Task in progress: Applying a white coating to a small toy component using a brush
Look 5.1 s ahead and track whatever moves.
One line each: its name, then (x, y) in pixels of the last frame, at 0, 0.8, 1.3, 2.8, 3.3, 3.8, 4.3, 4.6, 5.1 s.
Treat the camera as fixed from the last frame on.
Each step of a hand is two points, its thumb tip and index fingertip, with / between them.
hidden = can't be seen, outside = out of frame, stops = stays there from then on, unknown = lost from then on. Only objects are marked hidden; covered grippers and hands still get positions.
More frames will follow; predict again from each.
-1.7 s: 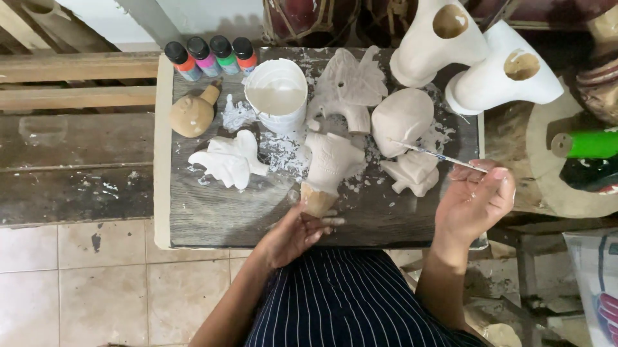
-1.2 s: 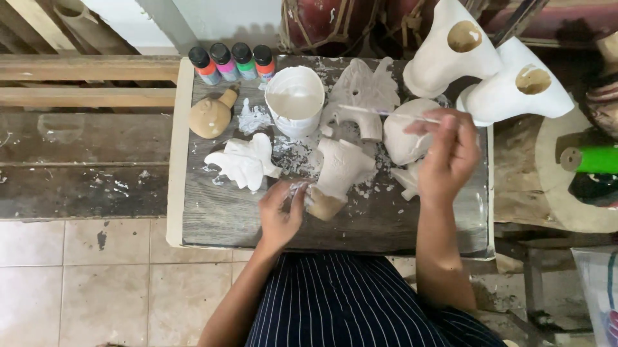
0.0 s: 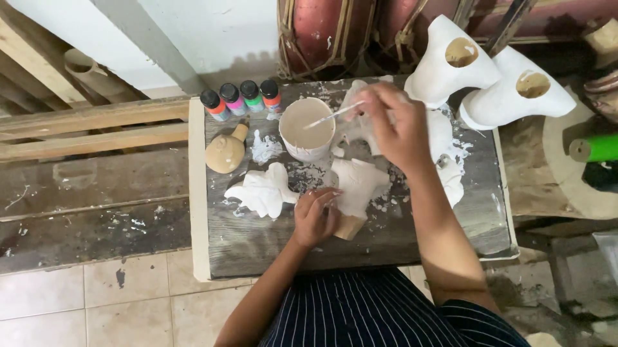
thin paintbrush: (336, 114) (410, 176) (407, 185) (403, 187) (396, 197) (400, 166) (403, 175) (406, 186) (401, 197)
left hand: (334, 203)/(339, 195) (354, 219)/(338, 197) stops
right hand: (363, 97)/(353, 108) (454, 177)/(437, 185) (453, 189)/(436, 197) (447, 179)/(428, 189) (432, 189)/(413, 197) (447, 164)/(428, 172) (442, 167)/(424, 173) (448, 178)/(429, 186) (449, 191)/(433, 197)

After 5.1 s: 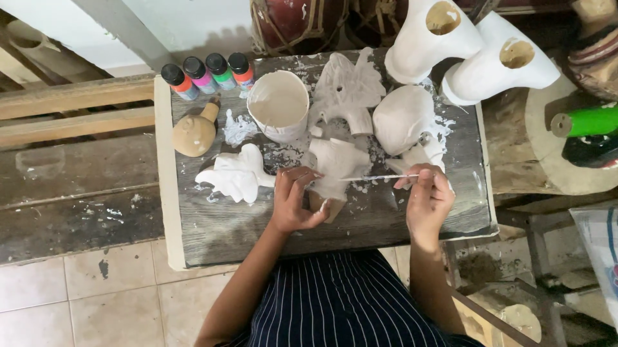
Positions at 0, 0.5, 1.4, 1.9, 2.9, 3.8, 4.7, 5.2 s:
thin paintbrush: (380, 177) (381, 177) (373, 188) (383, 142) (331, 95) (369, 181) (364, 167) (349, 164)
left hand: (332, 201)/(318, 178) (333, 201)/(318, 177) (337, 212)/(318, 179) (339, 215)/(318, 179) (330, 217)/(308, 184) (332, 217)/(309, 185) (334, 207)/(309, 175) (334, 209)/(311, 176)
right hand: (428, 170)/(412, 177) (432, 179)/(415, 183) (406, 183)/(393, 191) (441, 150)/(417, 149) (368, 77)/(355, 86) (402, 177)/(388, 183) (387, 164)/(376, 170) (354, 156)/(351, 170)

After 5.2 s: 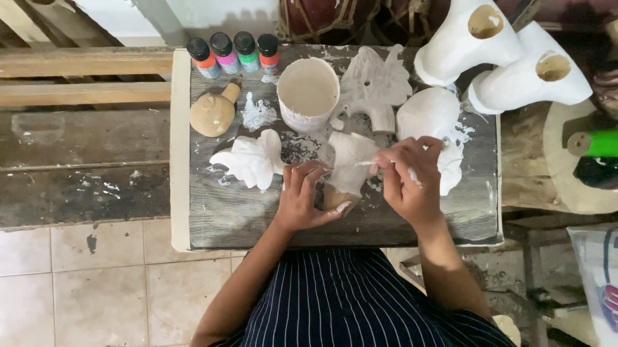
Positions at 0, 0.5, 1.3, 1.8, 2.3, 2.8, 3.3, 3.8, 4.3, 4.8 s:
thin paintbrush: (375, 162) (375, 166) (380, 160) (368, 125) (377, 78) (310, 85) (405, 94) (382, 128) (371, 122) (357, 123)
right hand: (381, 153)/(375, 167) (383, 154)/(382, 170) (400, 148)/(388, 164) (374, 110)/(375, 120) (426, 70)/(405, 71) (304, 79)/(304, 80) (469, 79)/(445, 94) (405, 113)/(396, 129) (389, 104)/(381, 125) (370, 111)/(368, 124)

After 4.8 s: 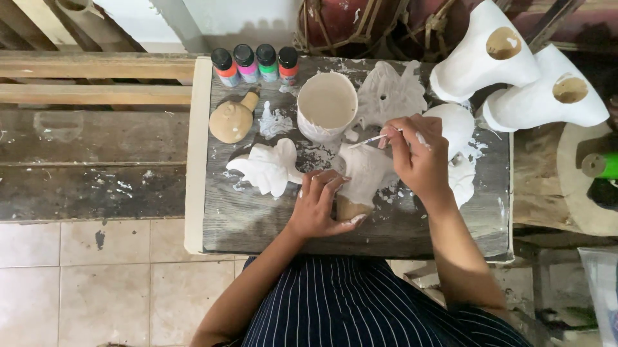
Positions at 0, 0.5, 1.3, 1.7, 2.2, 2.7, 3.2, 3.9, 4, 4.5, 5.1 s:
thin paintbrush: (375, 138) (372, 151) (366, 150) (359, 160) (365, 142) (361, 147) (373, 143) (389, 141) (393, 144) (403, 150) (410, 158)
right hand: (389, 126)/(385, 139) (382, 137)/(380, 150) (369, 141)/(370, 149) (358, 145)/(364, 153) (367, 133)/(368, 143) (363, 142)/(365, 150) (385, 132)/(379, 145) (413, 126)/(402, 141) (408, 131)/(400, 147) (433, 135)/(415, 152) (452, 156)/(430, 163)

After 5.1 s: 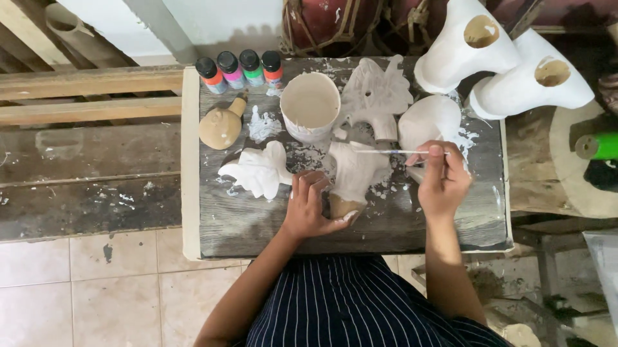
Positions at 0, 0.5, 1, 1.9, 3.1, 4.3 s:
thin paintbrush: (396, 151) (393, 153) (401, 176) (385, 192) (404, 197) (376, 182)
right hand: (437, 147)/(417, 155) (430, 151)/(411, 157) (431, 173)/(416, 178) (416, 186)/(401, 191) (445, 194)/(429, 204) (387, 176)/(379, 181)

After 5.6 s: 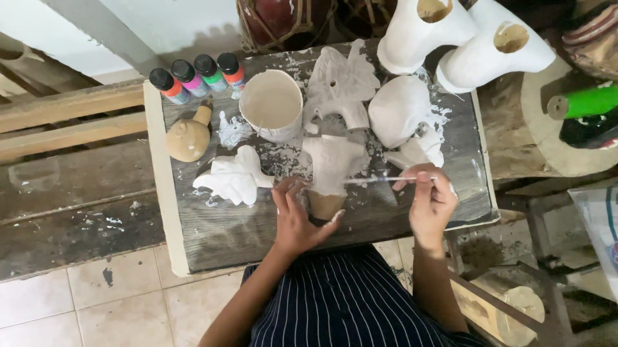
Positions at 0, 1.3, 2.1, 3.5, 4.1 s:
thin paintbrush: (384, 179) (381, 120) (358, 131) (375, 104) (275, 99)
left hand: (339, 213)/(305, 188) (333, 212)/(292, 186) (332, 209)/(315, 192) (333, 209)/(314, 191) (329, 208)/(306, 190)
right hand: (425, 172)/(413, 182) (422, 107)/(403, 115) (379, 123)/(369, 133) (419, 101)/(399, 104) (269, 95)/(270, 96)

